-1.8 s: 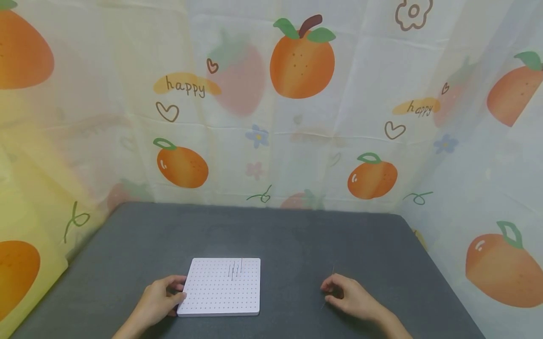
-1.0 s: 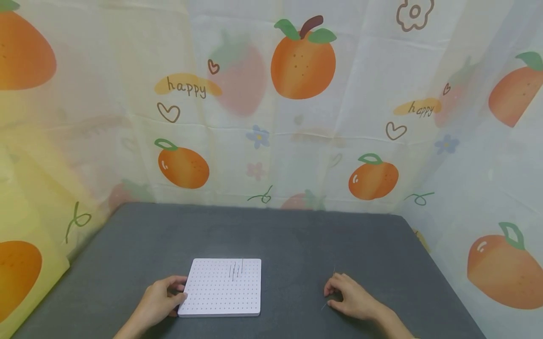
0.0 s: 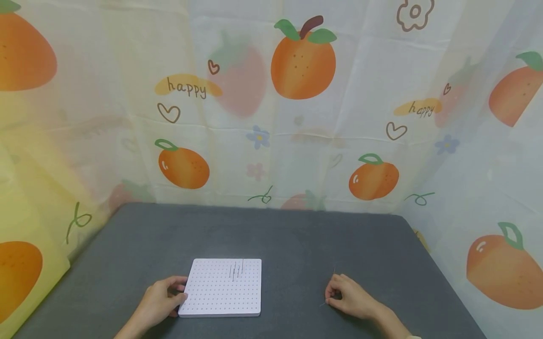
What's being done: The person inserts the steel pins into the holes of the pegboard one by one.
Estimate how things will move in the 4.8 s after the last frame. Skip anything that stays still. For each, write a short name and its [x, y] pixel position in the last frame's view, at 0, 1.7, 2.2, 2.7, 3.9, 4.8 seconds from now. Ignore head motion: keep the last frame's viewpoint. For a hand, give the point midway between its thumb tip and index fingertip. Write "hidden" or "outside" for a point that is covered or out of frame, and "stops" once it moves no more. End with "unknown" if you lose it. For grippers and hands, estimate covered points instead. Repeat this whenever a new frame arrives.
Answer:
thin steel pin: [327, 301] [306, 277] [294, 272] [279, 272] [249, 272] [244, 270]
right hand: [321, 300] [301, 276] [288, 272] [275, 269] [247, 269] [241, 268]

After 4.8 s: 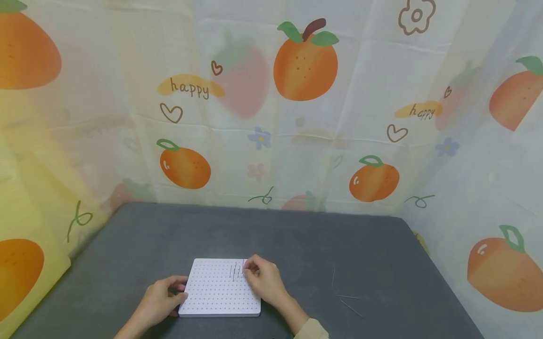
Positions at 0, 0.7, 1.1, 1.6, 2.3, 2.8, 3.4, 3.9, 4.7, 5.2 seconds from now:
right hand: [241, 268] [239, 271] [239, 271] [241, 272] [254, 272] [276, 270] [311, 274] [337, 286] [344, 304] [342, 306]

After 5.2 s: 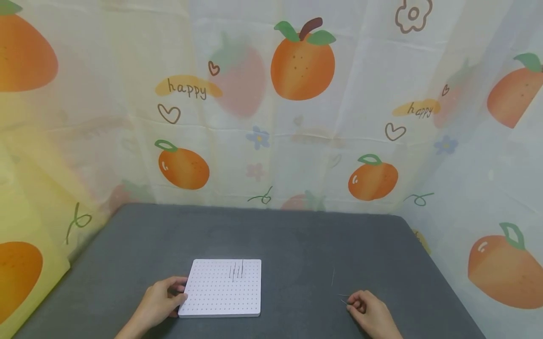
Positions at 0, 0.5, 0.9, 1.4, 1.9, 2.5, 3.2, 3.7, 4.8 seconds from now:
thin steel pin: [349, 305] [347, 306] [347, 306] [347, 305] [344, 295] [326, 287] [304, 283] [285, 278] [253, 278]
right hand: [343, 304] [342, 305] [342, 306] [342, 304] [337, 292] [322, 285] [299, 281] [282, 275] [250, 273]

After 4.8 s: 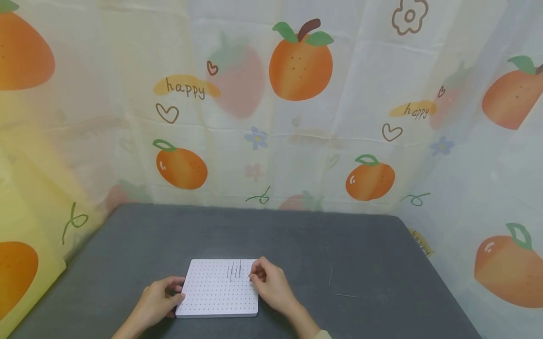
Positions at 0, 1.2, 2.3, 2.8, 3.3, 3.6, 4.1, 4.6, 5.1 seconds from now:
thin steel pin: [250, 278] [238, 279] stops
right hand: [248, 273] [236, 276] [237, 279] [246, 277] [264, 276] [278, 276] [305, 275] [327, 276] [336, 284]

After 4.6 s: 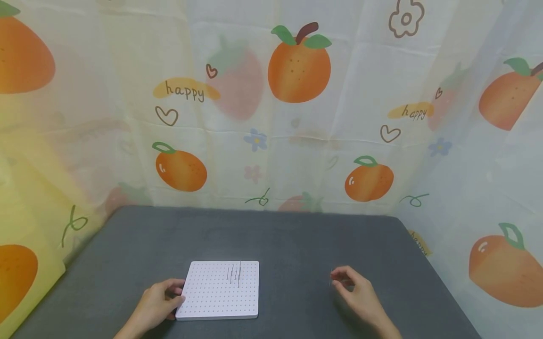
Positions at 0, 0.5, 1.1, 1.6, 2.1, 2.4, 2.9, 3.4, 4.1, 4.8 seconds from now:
thin steel pin: [345, 296] [345, 296] [345, 296] [342, 296] [342, 296] [343, 295] [344, 295] [344, 289] [335, 276] [317, 273]
right hand: [327, 277] [335, 285] [338, 292] [337, 293] [337, 294] [337, 295] [338, 293] [339, 286] [331, 276] [312, 272]

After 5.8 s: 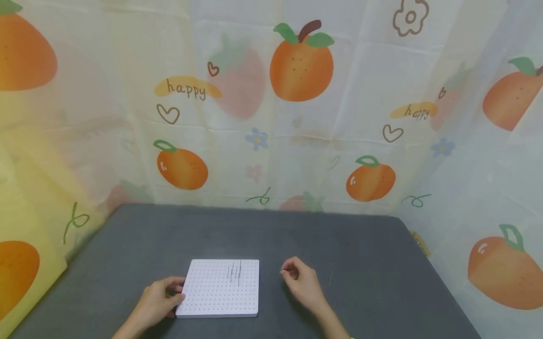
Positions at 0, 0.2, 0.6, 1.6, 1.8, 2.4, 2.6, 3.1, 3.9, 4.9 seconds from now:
thin steel pin: [281, 273] [275, 272] [267, 272] [251, 270] stops
right hand: [277, 270] [272, 269] [264, 268] [248, 266] [247, 268] [245, 268] [245, 270] [245, 271] [256, 270] [301, 261]

